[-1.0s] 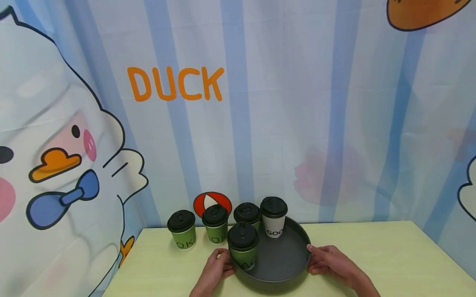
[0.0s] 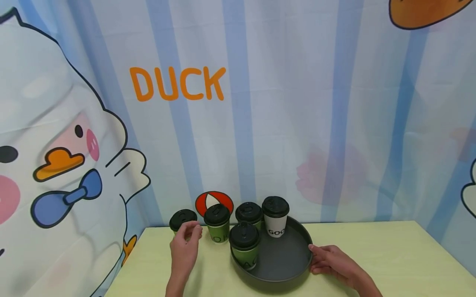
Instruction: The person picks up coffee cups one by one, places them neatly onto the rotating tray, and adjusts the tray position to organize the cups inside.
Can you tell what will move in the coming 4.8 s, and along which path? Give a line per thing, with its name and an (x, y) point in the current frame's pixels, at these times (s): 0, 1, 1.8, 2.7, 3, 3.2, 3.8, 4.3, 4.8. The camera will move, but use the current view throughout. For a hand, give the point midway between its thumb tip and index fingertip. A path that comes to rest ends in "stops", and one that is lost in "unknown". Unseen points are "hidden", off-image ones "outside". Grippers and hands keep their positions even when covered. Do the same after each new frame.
green cup with black lid: (184, 226) (184, 226) (186, 229) (196, 206) (224, 209) (248, 220) (286, 246) (286, 252) (283, 253)
left hand: (202, 218) (185, 213) (188, 216) (195, 195) (222, 196) (245, 204) (282, 227) (283, 236) (281, 238)

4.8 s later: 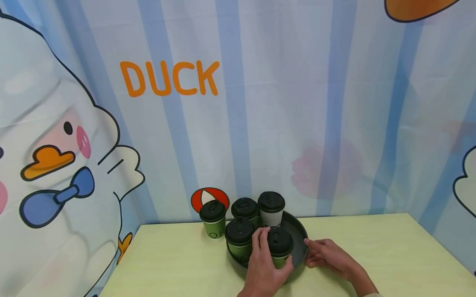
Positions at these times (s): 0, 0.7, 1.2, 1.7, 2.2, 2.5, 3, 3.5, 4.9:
green cup with black lid: (279, 248) (276, 250) (275, 251) (274, 251) (273, 252) (273, 252) (273, 252) (271, 251) (254, 249)
white cup with black lid: (271, 211) (271, 211) (271, 211) (271, 211) (271, 211) (271, 211) (271, 211) (272, 212) (287, 218)
green cup with black lid: (239, 241) (239, 241) (239, 241) (239, 241) (239, 241) (239, 241) (239, 241) (240, 241) (237, 224)
green cup with black lid: (245, 212) (245, 212) (245, 212) (245, 212) (245, 212) (245, 212) (245, 212) (246, 211) (259, 210)
left hand: (276, 233) (275, 234) (276, 236) (276, 237) (230, 205) (205, 203) (220, 226) (227, 234) (229, 235)

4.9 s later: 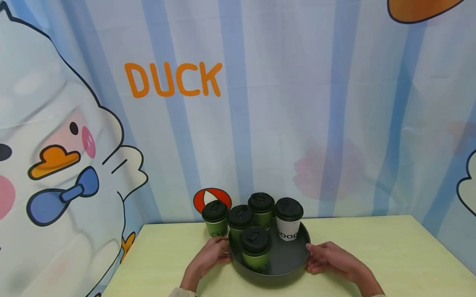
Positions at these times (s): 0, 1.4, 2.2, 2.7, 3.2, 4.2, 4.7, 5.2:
green cup with black lid: (256, 249) (245, 241) stops
green cup with black lid: (216, 219) (216, 219) (216, 219) (217, 218) (215, 219) (265, 216) (282, 238) (285, 246)
white cup with black lid: (289, 219) (295, 230) stops
green cup with black lid: (239, 224) (248, 213) stops
green cup with black lid: (261, 210) (275, 212) (278, 209) stops
left hand: (231, 235) (230, 235) (211, 205) (219, 203) (217, 204) (264, 201) (280, 224) (281, 233)

